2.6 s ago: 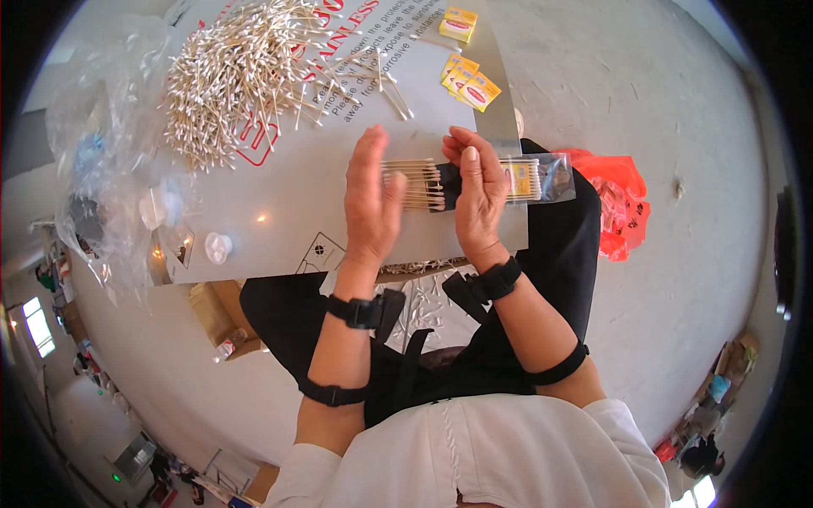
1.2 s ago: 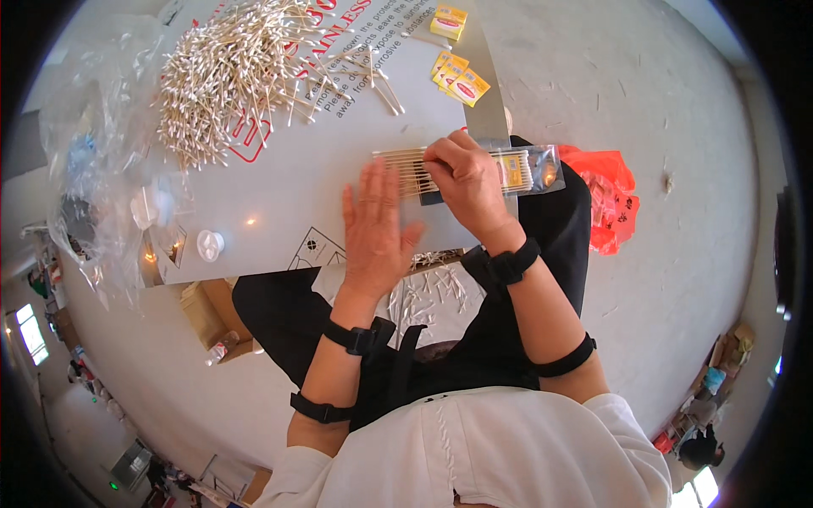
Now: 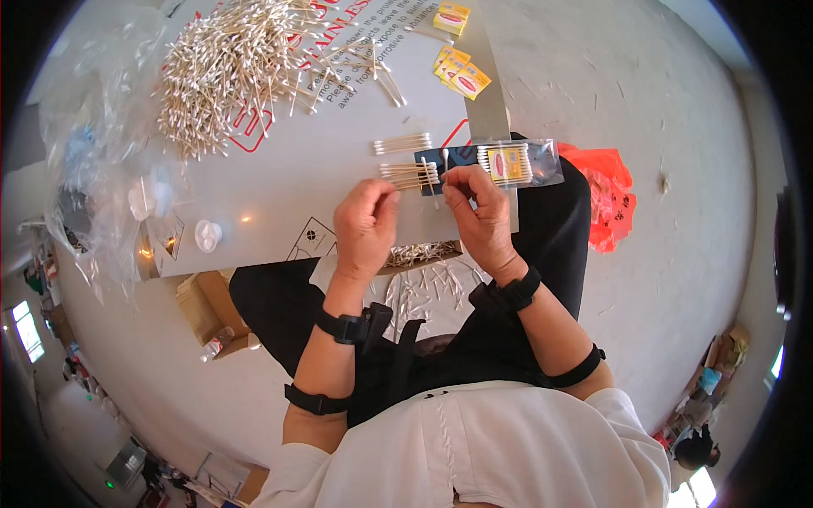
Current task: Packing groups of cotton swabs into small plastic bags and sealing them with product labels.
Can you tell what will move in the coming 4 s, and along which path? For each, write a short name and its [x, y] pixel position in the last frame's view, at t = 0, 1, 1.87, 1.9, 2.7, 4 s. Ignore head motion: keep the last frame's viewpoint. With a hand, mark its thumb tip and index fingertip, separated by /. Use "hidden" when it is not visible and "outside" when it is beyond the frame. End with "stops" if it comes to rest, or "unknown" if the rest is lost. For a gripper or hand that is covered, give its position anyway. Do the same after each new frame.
left hand: [390, 199]/[391, 192] [373, 147]/[375, 137] [375, 135]/[377, 137] [378, 139]/[380, 142] [385, 149]/[371, 119] [431, 221]/[384, 161]
right hand: [445, 190]/[447, 185] [436, 257]/[438, 253] [431, 227]/[435, 223] [432, 224]/[435, 220] [449, 138]/[442, 113] [471, 140]/[453, 120]

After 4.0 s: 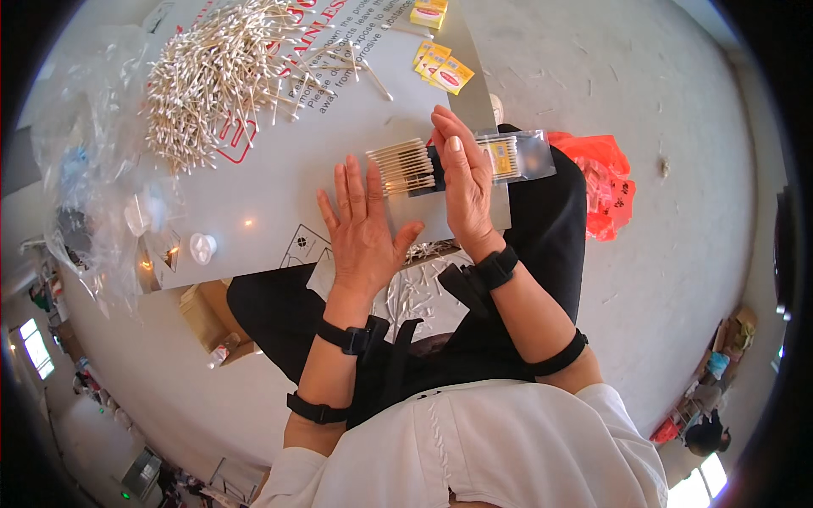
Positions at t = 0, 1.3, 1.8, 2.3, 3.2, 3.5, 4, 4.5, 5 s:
left hand: [421, 220]/[368, 163] [394, 195]/[351, 148] [432, 205]/[397, 146] unknown
right hand: [454, 136]/[435, 116] [462, 168]/[457, 158] [440, 182]/[438, 178] [440, 182]/[439, 175] [438, 176]/[433, 163] unknown

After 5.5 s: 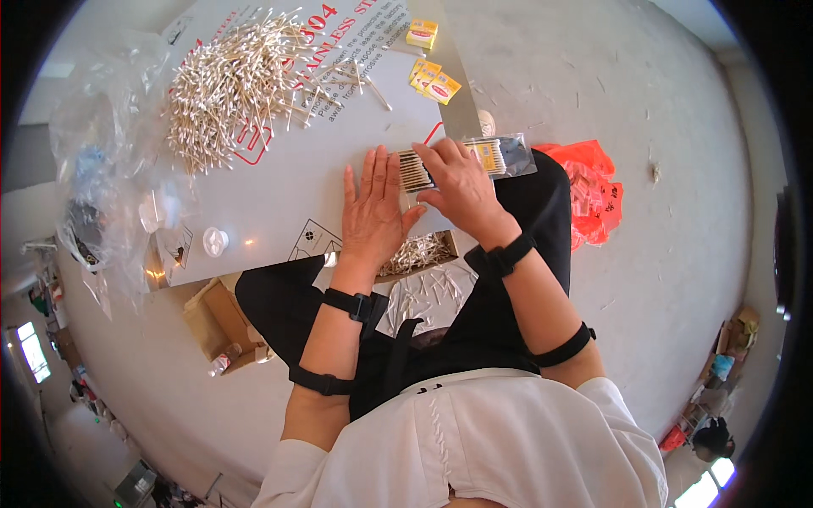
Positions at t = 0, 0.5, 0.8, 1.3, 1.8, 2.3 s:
row of cotton swabs: [406, 171] [402, 172] [420, 168] [449, 162] stops
right hand: [425, 185]/[420, 148] [432, 181]/[424, 143] [461, 193]/[476, 136] [459, 193]/[474, 137] [515, 149]/[502, 145] [499, 140]/[482, 139]

